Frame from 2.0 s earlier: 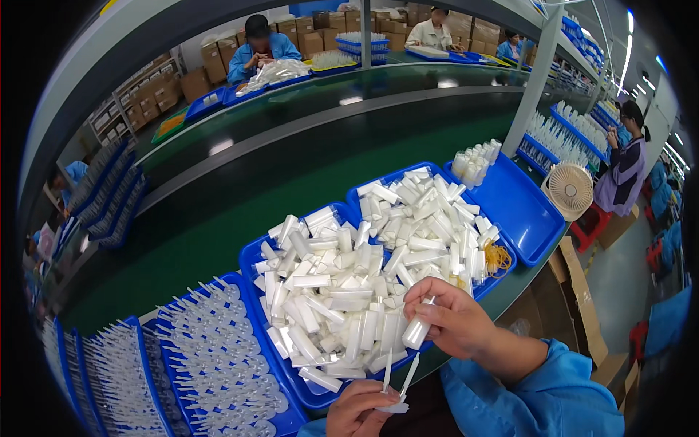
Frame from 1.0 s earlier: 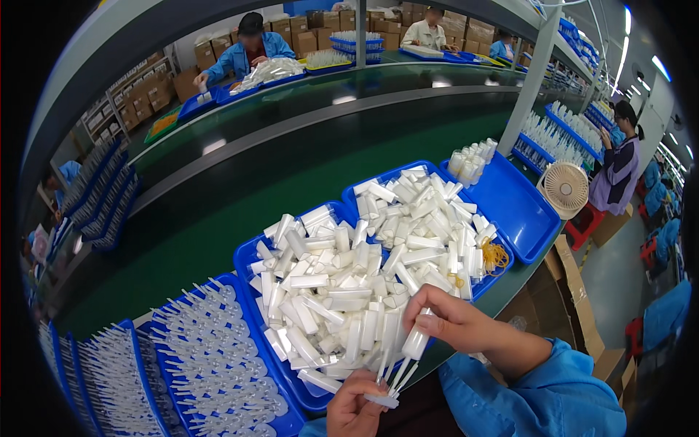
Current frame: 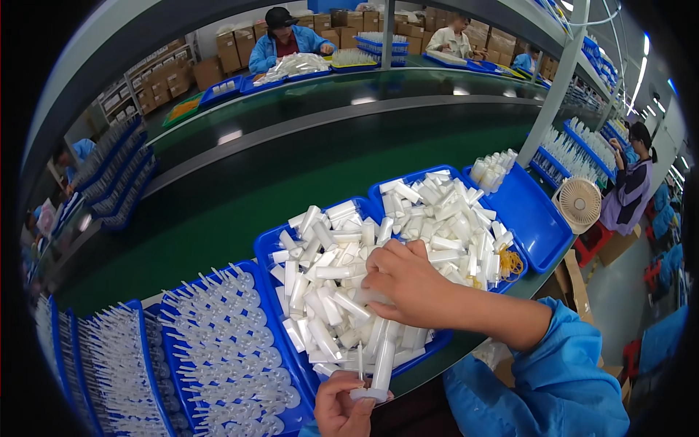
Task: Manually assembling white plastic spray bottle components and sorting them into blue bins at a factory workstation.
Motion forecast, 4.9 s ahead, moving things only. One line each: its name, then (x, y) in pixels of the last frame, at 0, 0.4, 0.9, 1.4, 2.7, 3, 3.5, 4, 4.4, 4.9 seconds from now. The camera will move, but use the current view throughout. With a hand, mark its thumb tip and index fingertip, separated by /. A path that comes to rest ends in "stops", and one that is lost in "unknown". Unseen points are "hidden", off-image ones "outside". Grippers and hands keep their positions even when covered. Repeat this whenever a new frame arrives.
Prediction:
clear plastic pronged base: (370, 393) (380, 401) (385, 410) (402, 418) (363, 415) (372, 411) (387, 409) (398, 407) (407, 407) (384, 414)
white plastic sleeve: (383, 366) (398, 372) (416, 390) (429, 403) (380, 383) (384, 379) (406, 381) (421, 380) (429, 383) (414, 381)
white plastic sleeve: (374, 297) (388, 321) (423, 340) (440, 366) (362, 379) (380, 378) (391, 376) (406, 378) (404, 378) hidden
white plastic sleeve: hidden hidden hidden hidden (359, 303) (360, 296) (392, 295) (411, 334) (427, 358) (391, 392)
left hand: (370, 395)/(358, 384) (379, 402)/(377, 395) (384, 413)/(385, 401) (401, 421)/(403, 422) (370, 410)/(358, 409) (377, 413)/(365, 406) (385, 408)/(383, 405) (396, 405)/(398, 404) (401, 411)/(406, 412) (382, 404)/(368, 398)
right hand: (378, 307)/(375, 292) (401, 328)/(391, 325) (434, 354)/(425, 350) (451, 376)/(434, 367) (362, 318)/(353, 289) (370, 306)/(359, 276) (370, 300)/(371, 283) (404, 332)/(396, 324) (423, 341)/(426, 339) (391, 387)/(391, 381)

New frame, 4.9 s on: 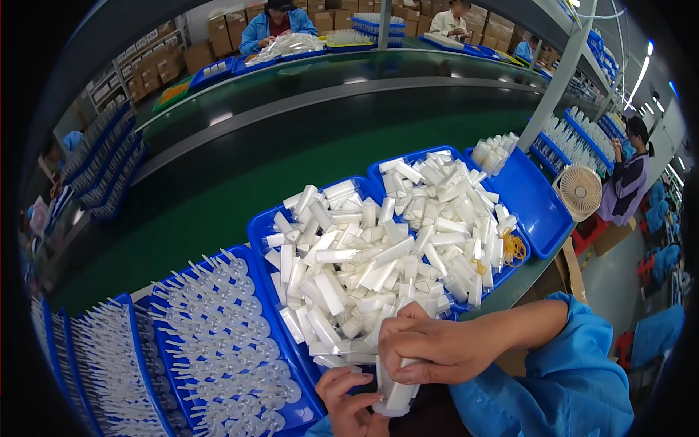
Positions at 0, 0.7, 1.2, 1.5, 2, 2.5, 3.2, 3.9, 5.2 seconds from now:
clear plastic pronged base: (391, 409) (391, 400) (415, 394) (420, 397) (430, 400) (428, 406) (420, 390) (388, 388) (435, 403)
white plastic sleeve: (421, 372) (397, 370) (427, 361) (438, 370) hidden hidden hidden hidden hidden
white plastic sleeve: (400, 386) (381, 366) hidden hidden hidden hidden hidden hidden hidden
white plastic sleeve: hidden (373, 291) (418, 316) (439, 333) (445, 363) hidden hidden hidden hidden
yellow rubber band: hidden hidden hidden hidden hidden hidden (508, 243) (460, 316) (435, 399)
left hand: (388, 397)/(374, 393) (389, 399)/(386, 396) (416, 392)/(414, 389) (422, 398)/(423, 394) (430, 393)/(429, 386) (452, 429)/(440, 365) (453, 401)/(443, 381) (428, 380)/(410, 368) (432, 399)/(417, 365)
right hand: (400, 381)/(399, 374) (374, 294)/(354, 278) (410, 301)/(392, 300) (433, 315)/(434, 312) (438, 345)/(438, 337) (451, 418)/(449, 412) (509, 243)/(516, 245) (462, 325)/(466, 318) (445, 410)/(437, 400)

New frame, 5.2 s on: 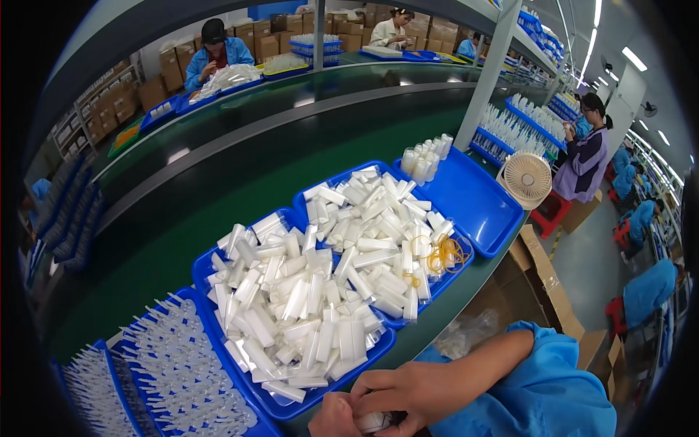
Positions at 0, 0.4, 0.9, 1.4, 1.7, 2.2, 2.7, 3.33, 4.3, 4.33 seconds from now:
clear plastic pronged base: (372, 423) (457, 160) (431, 166) hidden hidden hidden hidden hidden hidden hidden
clear plastic pronged base: hidden hidden hidden outside (322, 426) (356, 417) (360, 421) (331, 427) (347, 409) (347, 409)
white plastic sleeve: hidden hidden hidden (314, 259) (347, 266) (364, 344) (373, 373) (332, 396) (364, 382) (364, 382)
white plastic sleeve: hidden hidden hidden hidden hidden hidden hidden (298, 306) (343, 335) (344, 334)
left hand: (382, 417)/(347, 388) outside outside outside (328, 430)/(308, 422) (359, 419)/(355, 416) (360, 423)/(363, 425) (337, 426)/(316, 420) (343, 409)/(342, 404) (343, 408)/(342, 403)
right hand: (380, 429)/(363, 422) (464, 149)/(473, 138) (425, 152)/(427, 141) (330, 266)/(313, 261) (338, 273)/(329, 246) (359, 330)/(340, 323) (369, 354)/(370, 355) (322, 328)/(313, 321) (340, 323)/(328, 319) (341, 323)/(329, 319)

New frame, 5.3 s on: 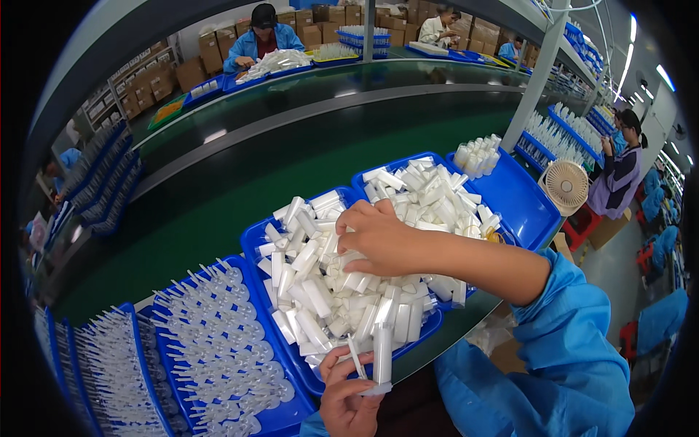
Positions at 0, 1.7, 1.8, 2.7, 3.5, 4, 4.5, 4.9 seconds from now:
clear plastic pronged base: (375, 389) (392, 400) (390, 400) (411, 388) (413, 388) (416, 390) (434, 406) (421, 385)
white plastic sleeve: (383, 355) hidden hidden (422, 355) (428, 357) (432, 367) hidden hidden
white plastic sleeve: (349, 251) (401, 376) (397, 375) (408, 348) hidden hidden hidden hidden
white plastic sleeve: hidden hidden hidden (398, 301) (418, 323) (423, 335) (445, 380) hidden
left hand: (385, 387)/(373, 381) (392, 393)/(375, 389) (391, 393)/(373, 389) (407, 386)/(407, 382) (413, 386)/(413, 384) (415, 394)/(415, 395) (436, 424)/(375, 364) (436, 410)/(435, 370)
right hand: (351, 269)/(346, 250) (396, 365)/(393, 362) (394, 366)/(390, 361) (388, 302)/(368, 278) (417, 307)/(414, 305) (422, 331)/(419, 322) (441, 383)/(437, 377) (429, 405)/(408, 393)

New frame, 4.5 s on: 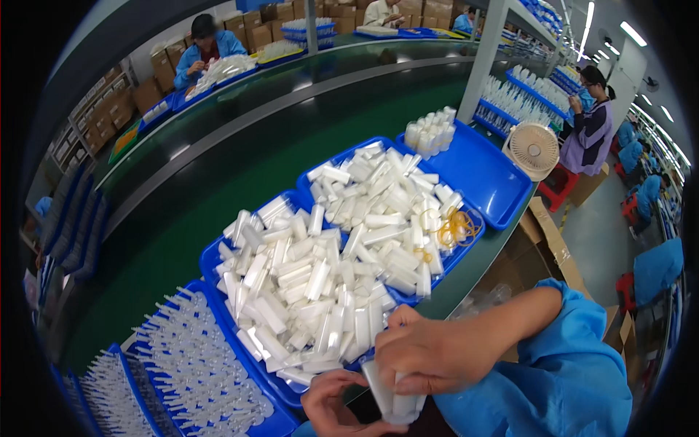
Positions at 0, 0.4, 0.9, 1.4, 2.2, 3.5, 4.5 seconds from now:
clear plastic pronged base: (400, 416) (385, 395) (370, 396) (342, 422) (376, 405) hidden hidden
yellow rubber band: hidden hidden (436, 217) (378, 381) (374, 400) hidden hidden
clear plastic pronged base: hidden hidden hidden hidden hidden (229, 425) (356, 397)
white plastic sleeve: hidden hidden hidden hidden hidden (315, 240) (347, 316)
left hand: (408, 432)/(334, 377) (403, 420)/(404, 374) (407, 403)/(391, 382) outside/(369, 426) (389, 396)/(337, 366) outside/(240, 432) (358, 399)/(354, 398)
right hand: (400, 395)/(398, 387) (397, 414)/(367, 408) (429, 218)/(434, 214) (382, 357)/(382, 361) (392, 414)/(358, 400) (319, 248)/(309, 232) (339, 313)/(319, 302)

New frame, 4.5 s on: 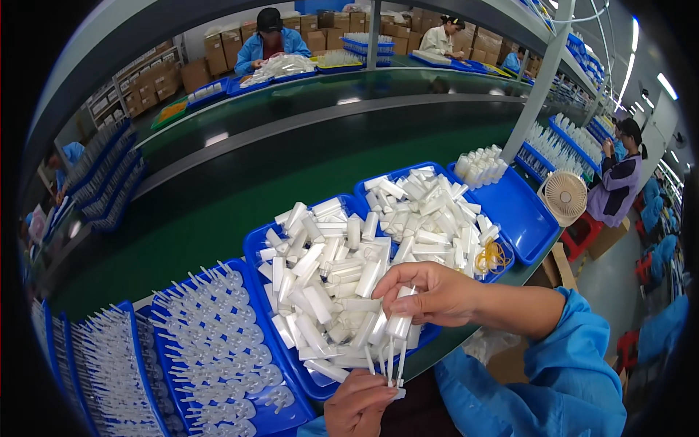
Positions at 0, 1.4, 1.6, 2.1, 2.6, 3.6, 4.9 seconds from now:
clear plastic pronged base: (391, 390) (345, 407) (356, 401) (378, 395) (393, 415) (346, 416) (392, 418)
white plastic sleeve: (401, 312) (346, 376) (364, 372) (393, 363) (417, 393) (362, 388) (420, 400)
white plastic sleeve: hidden hidden (333, 288) (372, 323) (406, 356) (353, 384) (409, 391)
white plastic sleeve: hidden hidden hidden hidden hidden (314, 302) (426, 361)
left hand: (391, 392)/(391, 390) (350, 405)/(335, 400) (361, 402)/(354, 393) (378, 393)/(379, 389) (393, 417)/(391, 417) (347, 415)/(335, 406) (395, 424)/(393, 416)
right hand: (396, 307)/(375, 297) (334, 302)/(320, 304) (354, 302)/(342, 298) (383, 325)/(371, 323) (424, 361)/(406, 367) (316, 321)/(312, 299) (429, 376)/(419, 369)

